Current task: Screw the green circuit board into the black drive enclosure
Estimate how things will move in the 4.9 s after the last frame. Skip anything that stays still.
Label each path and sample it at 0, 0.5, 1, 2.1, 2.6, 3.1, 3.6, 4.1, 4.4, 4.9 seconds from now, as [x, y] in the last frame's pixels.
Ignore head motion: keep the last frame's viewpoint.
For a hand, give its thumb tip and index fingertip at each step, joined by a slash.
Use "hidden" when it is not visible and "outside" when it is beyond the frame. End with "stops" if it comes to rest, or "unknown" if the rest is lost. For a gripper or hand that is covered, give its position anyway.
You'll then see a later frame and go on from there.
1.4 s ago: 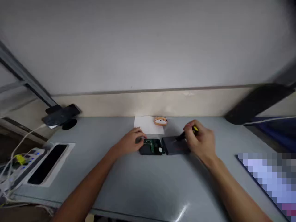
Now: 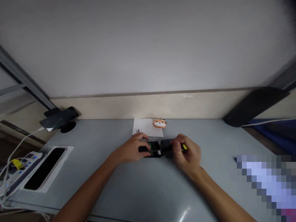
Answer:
black and yellow screwdriver: [172, 148] [182, 135] [177, 130] [159, 136] [160, 137] [155, 134] [147, 130] [152, 129] [151, 129] [150, 131]
left hand: [150, 156]/[151, 153] [149, 137]/[151, 138] [155, 131]/[156, 132] [140, 142]/[144, 143] [141, 143]/[144, 144] [141, 143]/[144, 143] [141, 144]/[144, 143] [140, 144]/[144, 143] [140, 143]/[144, 143] [140, 144]/[143, 146]
right hand: [175, 142]/[174, 147] [188, 128]/[184, 131] [183, 125]/[182, 126] [163, 134]/[162, 131] [164, 135]/[163, 132] [159, 130]/[157, 125] [152, 116]/[151, 122] [163, 114]/[153, 122] [159, 118]/[155, 124] [155, 120]/[152, 125]

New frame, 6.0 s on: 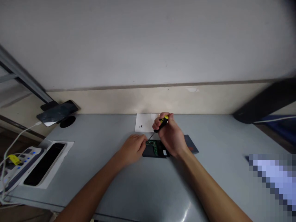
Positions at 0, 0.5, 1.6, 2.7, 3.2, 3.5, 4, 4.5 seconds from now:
right hand: [172, 112]/[164, 119] [165, 116]/[164, 120] [172, 115]/[166, 119] [171, 113]/[162, 120] [170, 113]/[166, 118] [169, 114]/[164, 120] [164, 116]/[164, 120] [163, 117]/[165, 120]

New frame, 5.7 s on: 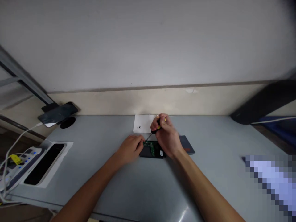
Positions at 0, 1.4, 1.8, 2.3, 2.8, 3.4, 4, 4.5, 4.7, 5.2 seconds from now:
black and yellow screwdriver: [154, 129] [154, 130] [157, 125] [153, 129] [155, 128] [154, 129] [158, 127] [160, 127] [162, 126] [164, 126]
right hand: [161, 116]/[161, 121] [161, 117]/[158, 120] [167, 113]/[159, 116] [160, 117]/[156, 121] [161, 116]/[162, 121] [163, 115]/[160, 120] [169, 113]/[162, 122] [173, 113]/[165, 121] [175, 112]/[167, 121] [177, 111]/[169, 121]

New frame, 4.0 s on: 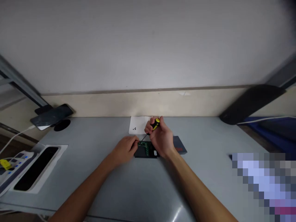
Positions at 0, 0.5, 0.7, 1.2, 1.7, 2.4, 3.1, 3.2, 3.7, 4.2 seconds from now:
black and yellow screwdriver: [152, 128] [153, 128] [155, 127] [157, 127] [162, 126] [175, 123] [193, 120] [204, 119] [179, 133] [173, 135]
left hand: [137, 143]/[139, 145] [137, 142]/[140, 144] [138, 143]/[139, 143] [139, 143]/[140, 143] [138, 143]/[139, 145] [146, 128]/[146, 130] [151, 137]/[151, 134] [157, 152]/[157, 137] [148, 155]/[150, 136] [148, 154]/[152, 139]
right hand: [162, 115]/[155, 123] [165, 115]/[157, 123] [167, 114]/[159, 123] [169, 113]/[161, 123] [177, 111]/[167, 122] [193, 111]/[186, 119] [214, 106]/[203, 116] [217, 106]/[204, 115] [171, 140]/[169, 135] [168, 140]/[168, 140]

